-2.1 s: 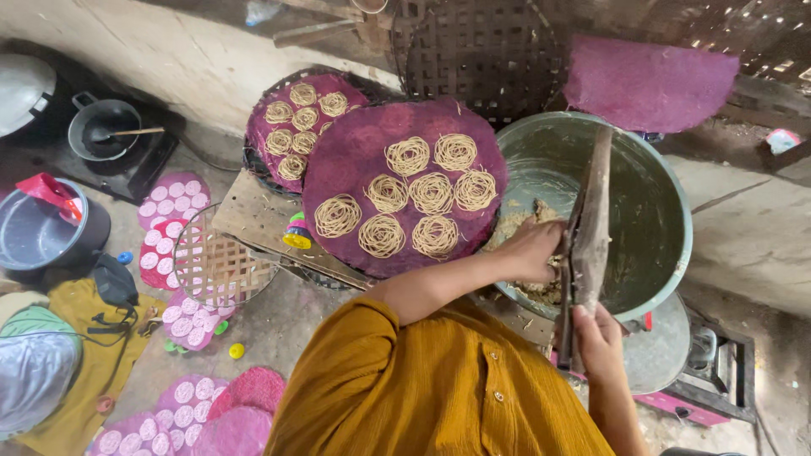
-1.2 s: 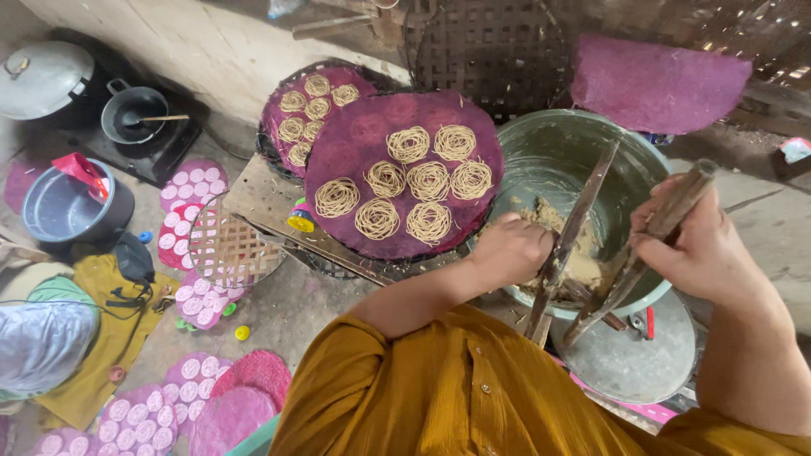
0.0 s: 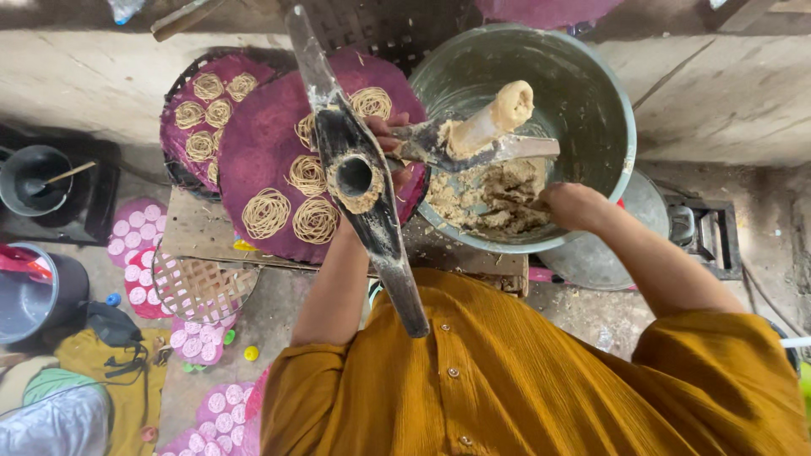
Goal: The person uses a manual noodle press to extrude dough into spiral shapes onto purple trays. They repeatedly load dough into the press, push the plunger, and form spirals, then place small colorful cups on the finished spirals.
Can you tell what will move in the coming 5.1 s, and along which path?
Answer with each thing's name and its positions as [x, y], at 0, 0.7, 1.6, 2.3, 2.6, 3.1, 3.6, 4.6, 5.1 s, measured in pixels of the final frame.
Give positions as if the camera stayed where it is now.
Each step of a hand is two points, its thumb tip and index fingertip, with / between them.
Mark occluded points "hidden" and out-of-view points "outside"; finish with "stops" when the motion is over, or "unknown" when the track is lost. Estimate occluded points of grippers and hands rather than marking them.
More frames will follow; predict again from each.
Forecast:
dark noodle press barrel with handles: [355, 180] [368, 182] [401, 144] [352, 113] [299, 92] [461, 142] [469, 127] [454, 113] [477, 130]
wooden press plunger with handles: [466, 139] [479, 146] [492, 120] [468, 107] [419, 173] [472, 195] [479, 177] [478, 170] [492, 183]
long wooden spatula: [539, 205] [559, 195] [490, 206] [486, 187] [572, 167] [607, 128] [638, 90] [600, 104] [536, 118]
scoop of dough: hidden hidden hidden hidden [520, 151] [513, 119] [483, 89] [468, 78] [489, 102]
left hand: [412, 178]/[394, 152] [425, 181]/[409, 154] [446, 150]/[440, 113] [399, 128]/[393, 79] [377, 122]/[373, 74] [467, 134]/[476, 107] [463, 116]/[458, 101] [456, 105]/[454, 90] [471, 125]/[461, 111]
right hand: [550, 213]/[547, 207] [559, 210]/[553, 206] [484, 213]/[492, 217] [485, 192]/[482, 192] [580, 175]/[576, 172] [632, 127]/[617, 106] [540, 108]/[519, 83] [642, 72]/[674, 46] [550, 98]/[565, 79]

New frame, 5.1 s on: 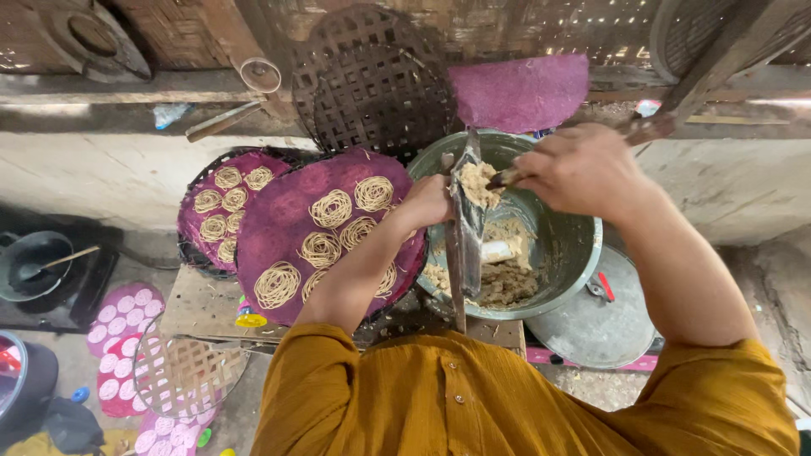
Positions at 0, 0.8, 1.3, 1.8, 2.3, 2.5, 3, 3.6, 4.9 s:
dark noodle press barrel with handles: [468, 209] [464, 206] [445, 196] [464, 212] [457, 196] [461, 199] [460, 200] [376, 183] [412, 243]
wooden press plunger with handles: [484, 253] [481, 249] [469, 243] [481, 252] [483, 234] [488, 233] [490, 234] [445, 237] [443, 204]
long wooden spatula: [520, 174] [513, 171] [563, 141] [511, 174] [539, 156] [521, 200] [525, 213] [569, 229] hidden
scoop of dough: [478, 184] [470, 179] [453, 168] [468, 185] [459, 166] [465, 169] [465, 177] [378, 173] hidden
left hand: [462, 204]/[453, 193] [457, 202]/[450, 192] [446, 189]/[438, 162] [458, 206]/[449, 195] [456, 189]/[451, 178] [460, 194]/[453, 181] [459, 194]/[449, 184] [392, 163]/[406, 165] [425, 257]/[419, 235]
right hand: [527, 177]/[537, 163] [527, 173]/[539, 163] [570, 151]/[590, 131] [520, 179]/[530, 166] [563, 177]/[571, 170] [542, 211]/[549, 201] [540, 222]/[552, 214] [579, 247]/[594, 240] [468, 283]/[477, 211]

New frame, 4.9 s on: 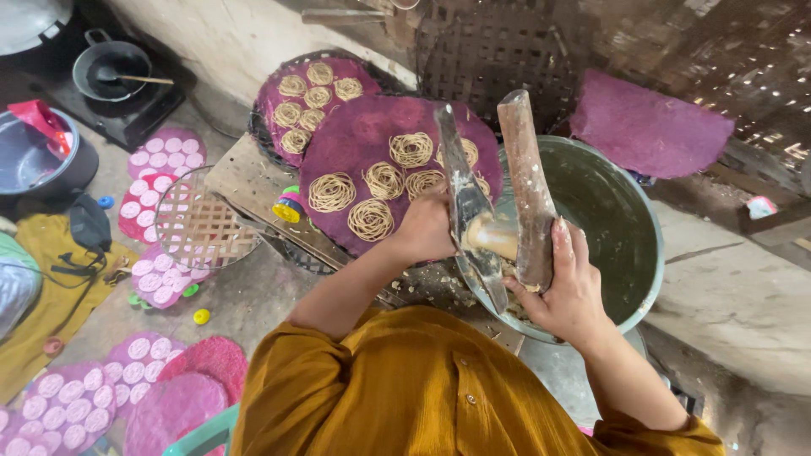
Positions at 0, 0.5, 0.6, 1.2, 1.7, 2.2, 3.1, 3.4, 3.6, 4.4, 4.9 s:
dark noodle press barrel with handles: [471, 218] [438, 182] [429, 171] [378, 132] [383, 132] [366, 122] [409, 123] [402, 129] [404, 106] [370, 110] [420, 110]
wooden press plunger with handles: [527, 196] [488, 175] [485, 162] [418, 115] [416, 128] [400, 128] [438, 122] [429, 126] [436, 110] [400, 118] [452, 118]
left hand: [477, 237]/[482, 214] [445, 210]/[454, 174] [389, 161]/[437, 100] [333, 4]/outside outside/[333, 3] outside/[310, 3] outside outside outside outside outside
right hand: [507, 281]/[559, 218] [493, 268]/[493, 209] [489, 260]/[458, 212] [447, 178]/[433, 177] [459, 210]/[465, 209] [442, 213]/[457, 204] [469, 197]/[479, 205] [455, 181]/[456, 200] [461, 171]/[472, 181] [424, 184]/[435, 184] [489, 186]/[487, 198]

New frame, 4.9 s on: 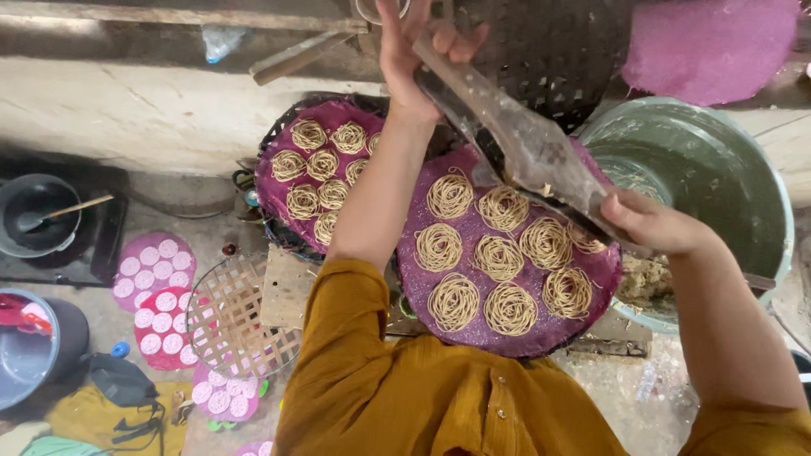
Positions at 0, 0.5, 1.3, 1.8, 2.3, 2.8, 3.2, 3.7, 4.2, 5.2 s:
dark noodle press barrel with handles: [492, 155] [507, 137] [493, 107] [500, 140] [684, 179] outside outside [772, 271] [674, 273] [598, 334]
wooden press plunger with handles: [539, 152] [533, 122] [536, 107] [537, 145] [707, 161] outside outside [796, 274] [695, 261] [634, 332]
left hand: [383, 12]/[431, 6] outside outside [402, 24]/[457, 2] [501, 85]/[518, 81] [477, 138]/[494, 138] [472, 119]/[485, 121] [520, 84]/[519, 46] [552, 79]/[616, 50] [349, 273]/[333, 261]
right hand: [608, 207]/[580, 204] [578, 164]/[569, 189] [582, 157]/[590, 155] [577, 194]/[579, 193] [701, 237]/[661, 240] [810, 379]/[746, 350] outside/[752, 359] [749, 329]/[697, 330] [709, 324]/[666, 305] [620, 348]/[612, 320]

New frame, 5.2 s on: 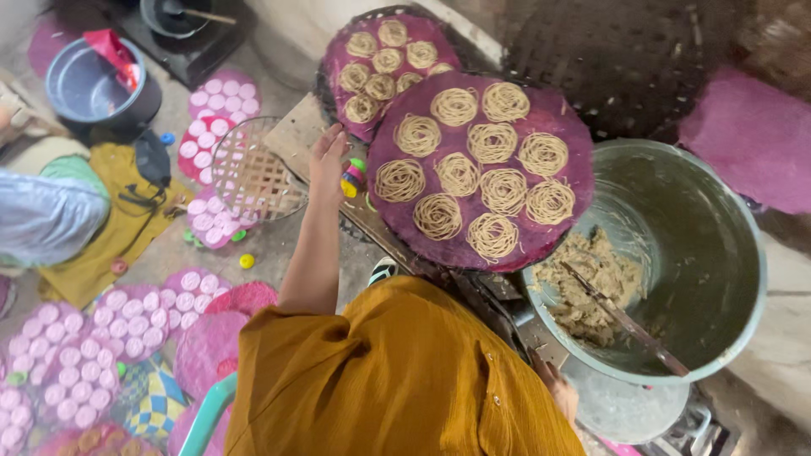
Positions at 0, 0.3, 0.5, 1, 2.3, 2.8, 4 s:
dark noodle press barrel with handles: [504, 323] [489, 311] [488, 306] [469, 300] [469, 300] hidden hidden
wooden press plunger with handles: [537, 348] [524, 336] [523, 325] [507, 312] [507, 312] hidden hidden
yellow cup: [347, 187] [347, 187] [345, 181] [341, 166] [353, 170] [366, 127] [368, 128]
dark blue cup: [351, 179] [351, 179] hidden hidden [317, 188] [275, 110] hidden
pink cup: [355, 172] [355, 172] hidden hidden hidden hidden [338, 91]
left hand: [343, 129]/[340, 119] [351, 187]/[340, 143] [359, 204]/[375, 147] [352, 153]/[361, 149] [310, 166]/[334, 175] [271, 96]/[295, 106] [331, 75]/[353, 93]
right hand: [525, 378]/[537, 354] [518, 361]/[532, 336] [520, 350]/[538, 326] [504, 338]/[534, 322] [344, 180]/[369, 152] [359, 137]/[397, 114] [428, 66]/[472, 73]

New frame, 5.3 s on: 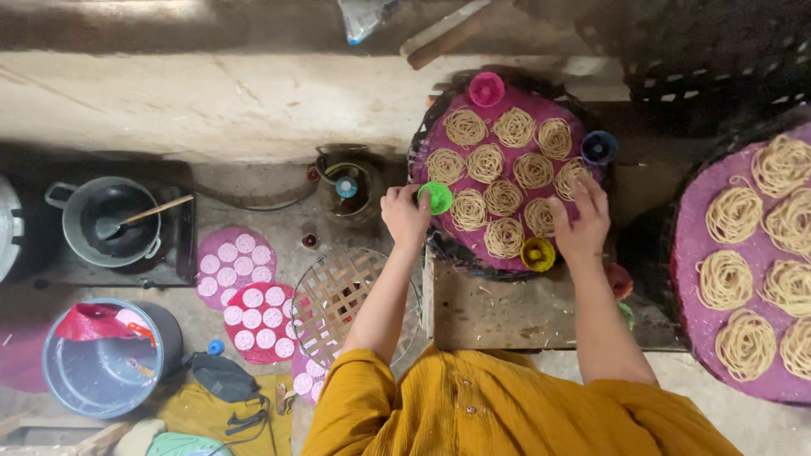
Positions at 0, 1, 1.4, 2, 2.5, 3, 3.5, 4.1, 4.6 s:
olive grey cup: hidden hidden hidden [571, 359] [646, 307] [650, 296] stops
translucent green cup: [623, 314] [610, 314] [588, 337] [713, 423] outside outside outside outside outside
red cup: hidden hidden hidden [661, 407] [756, 384] outside stops
translucent red cup: [617, 280] [617, 280] [617, 280] hidden hidden hidden hidden hidden [590, 150]
left hand: [426, 188]/[417, 182] [556, 315]/[557, 293] [564, 324]/[561, 299] [577, 354]/[587, 330] [652, 292]/[649, 278] [654, 282]/[650, 271] [571, 277]/[559, 263] [579, 281]/[577, 272] [590, 194]/[602, 180]
right hand: [552, 198]/[571, 175] [567, 304]/[622, 284] [552, 354]/[572, 303] [670, 448]/[672, 366] [789, 378]/outside outside outside outside outside

